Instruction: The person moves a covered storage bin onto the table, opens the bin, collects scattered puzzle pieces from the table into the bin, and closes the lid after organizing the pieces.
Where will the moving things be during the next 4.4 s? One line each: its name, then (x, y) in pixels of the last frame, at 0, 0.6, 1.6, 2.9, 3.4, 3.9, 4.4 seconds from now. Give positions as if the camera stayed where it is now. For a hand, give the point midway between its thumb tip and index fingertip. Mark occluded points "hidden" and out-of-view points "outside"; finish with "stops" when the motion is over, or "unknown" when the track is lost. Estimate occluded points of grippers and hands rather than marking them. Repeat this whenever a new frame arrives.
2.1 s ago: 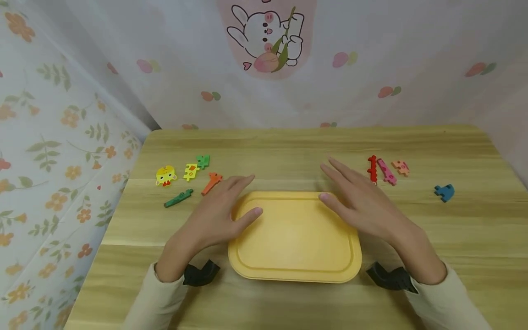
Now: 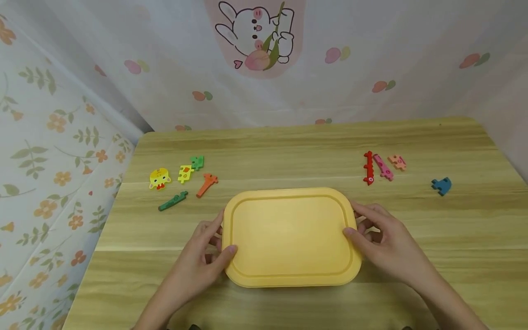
yellow plastic bin lid: (291, 237) (298, 230) (361, 239) hidden (428, 255) (424, 258) (420, 260)
right hand: (347, 216) (356, 210) (417, 224) unknown

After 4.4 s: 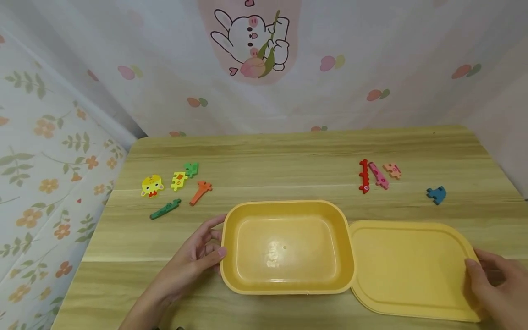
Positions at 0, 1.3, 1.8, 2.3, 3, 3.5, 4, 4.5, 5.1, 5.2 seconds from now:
right hand: (481, 257) (482, 256) (465, 237) (414, 213) (387, 199) (374, 189) (370, 185) (364, 186) (365, 178) (364, 178)

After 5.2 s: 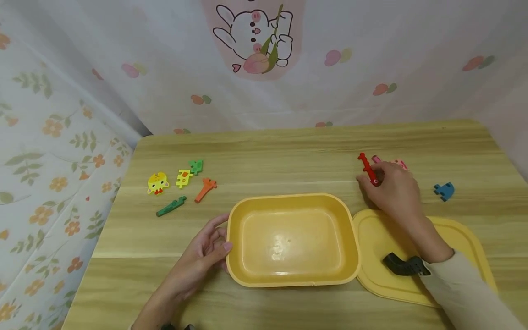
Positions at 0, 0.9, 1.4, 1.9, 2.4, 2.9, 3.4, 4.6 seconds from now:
long red puzzle piece: (369, 169) (365, 168) (366, 166) (370, 161) (367, 171) (357, 176) (348, 181) (331, 198)
right hand: (370, 174) (373, 175) (376, 173) (378, 170) (369, 173) (360, 176) (351, 180) (332, 198)

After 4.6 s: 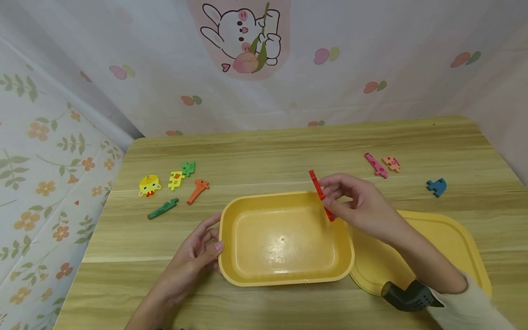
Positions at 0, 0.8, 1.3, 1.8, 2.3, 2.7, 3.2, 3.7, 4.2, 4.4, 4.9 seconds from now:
long red puzzle piece: (322, 195) (294, 215) (294, 229) (292, 235) stops
right hand: (323, 196) (302, 223) (298, 233) (300, 237) (300, 234) (312, 215) (336, 187) (359, 168) (370, 161) (371, 163) (370, 168)

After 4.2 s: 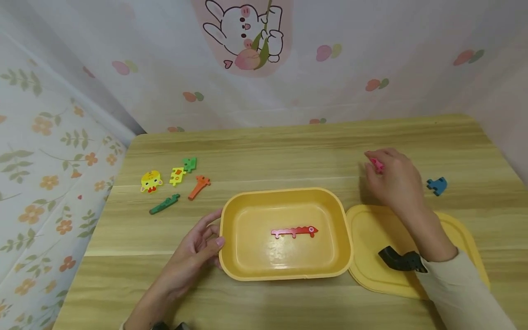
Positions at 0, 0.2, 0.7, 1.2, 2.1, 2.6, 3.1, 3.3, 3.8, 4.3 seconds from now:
long pink puzzle piece: (376, 164) (374, 163) (369, 162) (369, 161) (370, 163) (373, 159) (369, 156) (370, 157) (373, 160) (371, 163)

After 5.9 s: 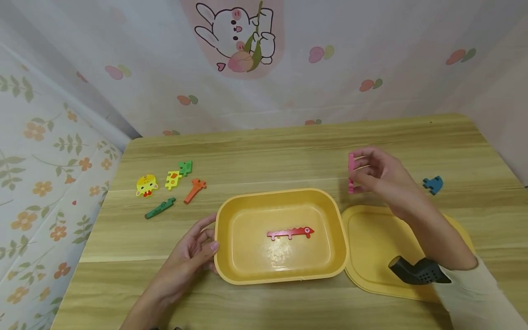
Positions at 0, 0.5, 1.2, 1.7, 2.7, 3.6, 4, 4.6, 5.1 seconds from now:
long pink puzzle piece: (351, 173) (345, 176) (335, 184) (327, 195) (308, 207) (304, 218) (305, 219) (304, 217) (303, 213)
right hand: (353, 166) (347, 169) (335, 178) (325, 189) (310, 211) (300, 223) (300, 224) (301, 221) (300, 218)

